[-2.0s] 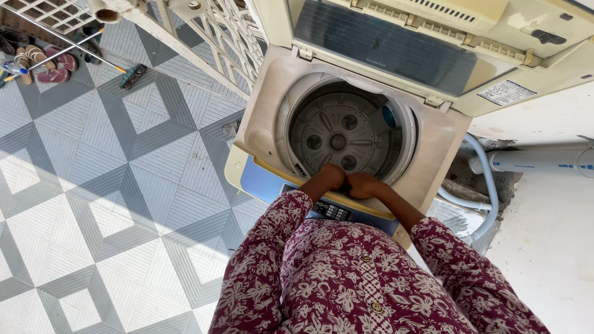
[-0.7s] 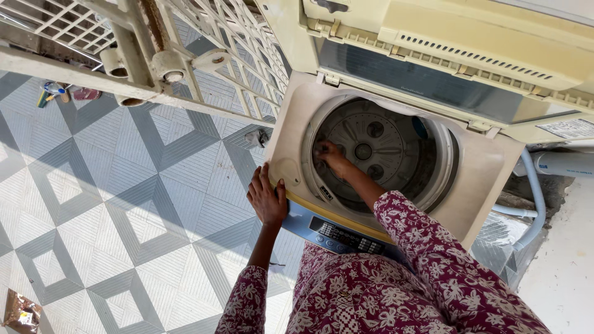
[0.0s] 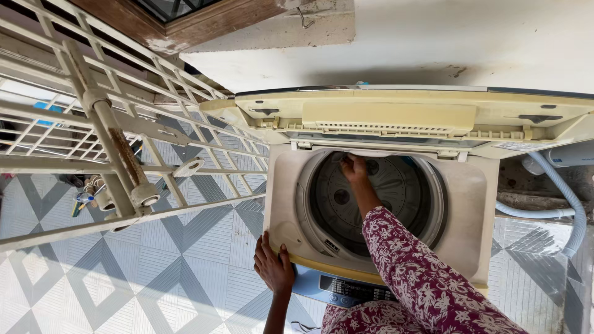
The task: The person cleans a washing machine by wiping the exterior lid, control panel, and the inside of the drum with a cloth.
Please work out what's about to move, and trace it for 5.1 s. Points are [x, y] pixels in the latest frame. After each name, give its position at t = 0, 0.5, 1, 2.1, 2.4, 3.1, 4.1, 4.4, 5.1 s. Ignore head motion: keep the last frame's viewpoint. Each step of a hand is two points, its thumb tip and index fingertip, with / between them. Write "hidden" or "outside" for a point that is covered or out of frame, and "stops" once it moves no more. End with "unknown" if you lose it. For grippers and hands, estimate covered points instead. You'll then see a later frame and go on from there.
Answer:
gray cleaning cloth: [342, 160] [376, 171] [408, 181] [397, 166] [416, 185] [395, 233] [494, 159] [277, 143] [539, 184]
left hand: [282, 244]/[265, 232] [280, 246]/[262, 234] [277, 243]/[258, 232] [284, 242]/[266, 229] [285, 241]/[266, 229] [287, 239]/[268, 227] [282, 263]/[264, 246] [279, 273]/[271, 259] [279, 248]/[271, 225]
right hand: [349, 148]/[346, 142] [314, 217]/[311, 228] [415, 203]/[419, 196] [395, 157]/[398, 160] [399, 199]/[405, 193] [393, 222]/[395, 216] [487, 166]/[523, 158] [269, 153]/[270, 131] [475, 179]/[516, 167]

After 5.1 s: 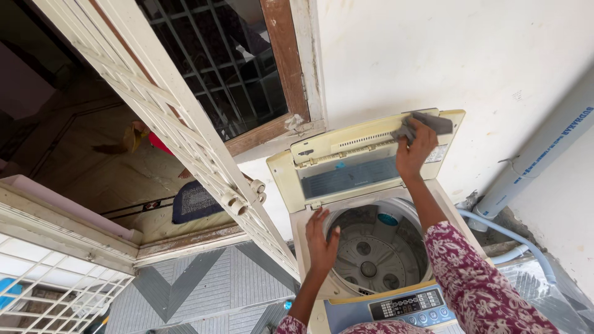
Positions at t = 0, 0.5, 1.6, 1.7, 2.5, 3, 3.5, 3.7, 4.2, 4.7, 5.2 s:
gray cleaning cloth: [423, 125] [319, 129] [296, 181] [346, 166] [327, 190] [371, 185] [402, 164] [426, 167] [449, 136] [416, 154] [295, 184]
folding washing machine lid with window: [360, 160] [362, 156] [363, 159] [363, 159] [361, 159] [361, 159] [357, 161] [357, 159] [356, 162] [362, 160] [373, 152]
left hand: [337, 227]/[327, 211] [339, 140]/[330, 126] [362, 128]/[340, 134] [362, 128]/[340, 134] [361, 124]/[342, 130] [360, 119]/[342, 128] [363, 120]/[345, 127] [365, 119]/[346, 124] [361, 121]/[344, 123] [359, 120]/[343, 128] [364, 119]/[347, 128]
right hand: [406, 138]/[413, 123] [317, 160]/[315, 146] [301, 186]/[303, 181] [321, 179]/[326, 165] [320, 207]/[316, 198] [363, 190]/[368, 186] [393, 167]/[403, 161] [426, 165]/[444, 159] [441, 147]/[449, 132] [403, 161]/[412, 147] [296, 190]/[297, 177]

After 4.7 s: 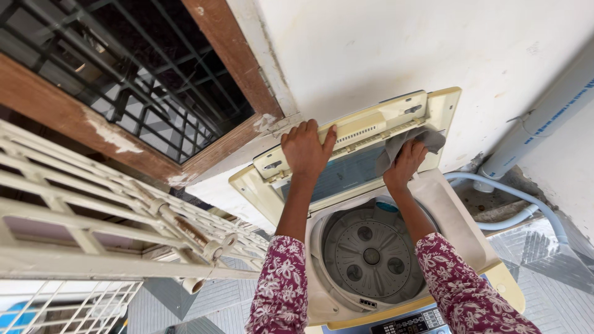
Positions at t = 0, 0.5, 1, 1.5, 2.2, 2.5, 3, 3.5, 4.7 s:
gray cleaning cloth: [410, 146] [274, 200] [297, 218] [265, 189] [428, 139] [289, 211] [382, 189] [330, 200] [299, 171]
left hand: [333, 126]/[315, 136] [340, 122]/[321, 134] [346, 125]/[327, 136] [343, 124]/[325, 136] [342, 128]/[324, 141] [341, 127]/[322, 140] [343, 126]/[323, 138] [342, 128]/[324, 142] [320, 107]/[329, 106]
right hand: [396, 155]/[405, 139] [275, 206]/[275, 191] [306, 228]/[304, 211] [255, 212]/[259, 191] [398, 148]/[421, 133] [296, 226]/[292, 208] [387, 203]/[386, 188] [324, 216]/[320, 208] [297, 189]/[290, 178]

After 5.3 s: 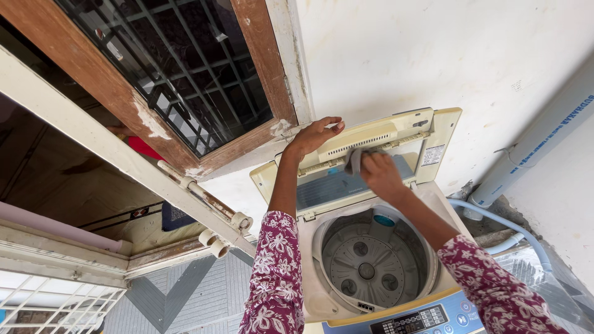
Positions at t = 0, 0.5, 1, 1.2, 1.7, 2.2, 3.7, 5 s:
gray cleaning cloth: [359, 160] [403, 139] [411, 123] [324, 148] [348, 165] [395, 113] [454, 242] [397, 282]
folding washing machine lid with window: [355, 165] [353, 164] [350, 162] [359, 157] [360, 157] [360, 159] [377, 236] [375, 234]
left hand: [345, 124]/[339, 122] [349, 126]/[342, 125] [340, 114]/[341, 121] [334, 106]/[346, 115] [342, 114]/[348, 120] [334, 107]/[339, 107] [400, 307]/[379, 295] [375, 266]/[388, 239]
right hand: [363, 175]/[360, 169] [395, 161]/[392, 153] [393, 142]/[390, 119] [317, 179]/[308, 167] [361, 173]/[350, 170] [400, 134]/[393, 121] [454, 256]/[459, 258] [412, 278]/[413, 271]

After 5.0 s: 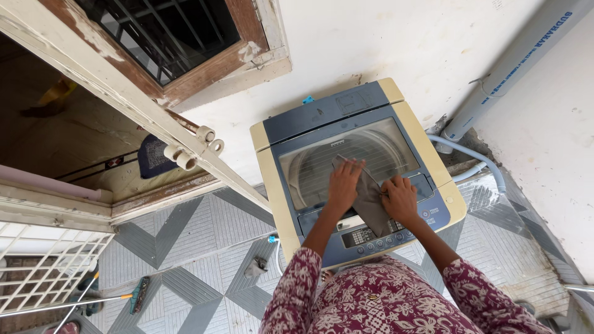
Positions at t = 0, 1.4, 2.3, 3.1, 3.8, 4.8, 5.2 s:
gray cleaning cloth: [369, 200] [340, 127] [341, 154] [329, 189] [324, 232] [324, 228] [334, 229]
left hand: [350, 188]/[363, 162] [343, 141]/[328, 126] [355, 177]/[331, 158] [319, 186]/[307, 171] [324, 251]/[309, 228] [323, 259]/[302, 227] [349, 252]/[321, 222]
right hand: [384, 197]/[385, 191] [345, 139]/[344, 119] [353, 167]/[348, 146] [322, 182]/[315, 165] [320, 247]/[315, 225] [307, 243]/[304, 220] [331, 236]/[325, 214]

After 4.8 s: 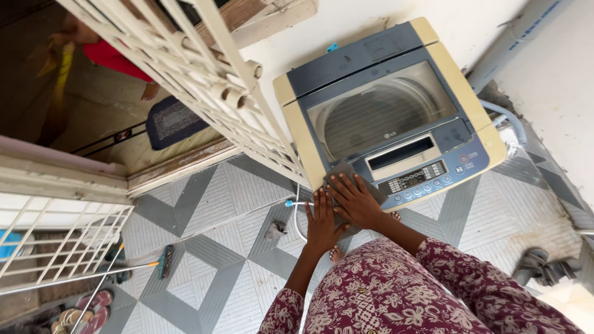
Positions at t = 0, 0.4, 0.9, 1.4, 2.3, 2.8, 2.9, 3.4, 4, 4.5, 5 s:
gray cleaning cloth: [351, 193] [361, 194] [454, 157] [448, 125] [347, 182] [452, 164] [447, 164] [362, 186] [425, 165] [434, 164] [359, 192]
left hand: [350, 225]/[327, 194] [377, 217]/[347, 187] [457, 175]/[446, 135] [452, 147]/[432, 115] [362, 206]/[330, 183] [460, 180]/[447, 148] [457, 181]/[442, 149] [359, 209]/[340, 189] [428, 180]/[416, 154] [436, 182]/[428, 154] [365, 202]/[348, 177]
right hand: [335, 208]/[330, 186] [360, 201]/[353, 179] [448, 154]/[452, 130] [445, 124]/[443, 101] [351, 200]/[335, 179] [454, 167]/[451, 143] [448, 161]/[442, 139] [354, 203]/[338, 181] [422, 171]/[419, 147] [431, 170]/[434, 144] [356, 194]/[350, 170]

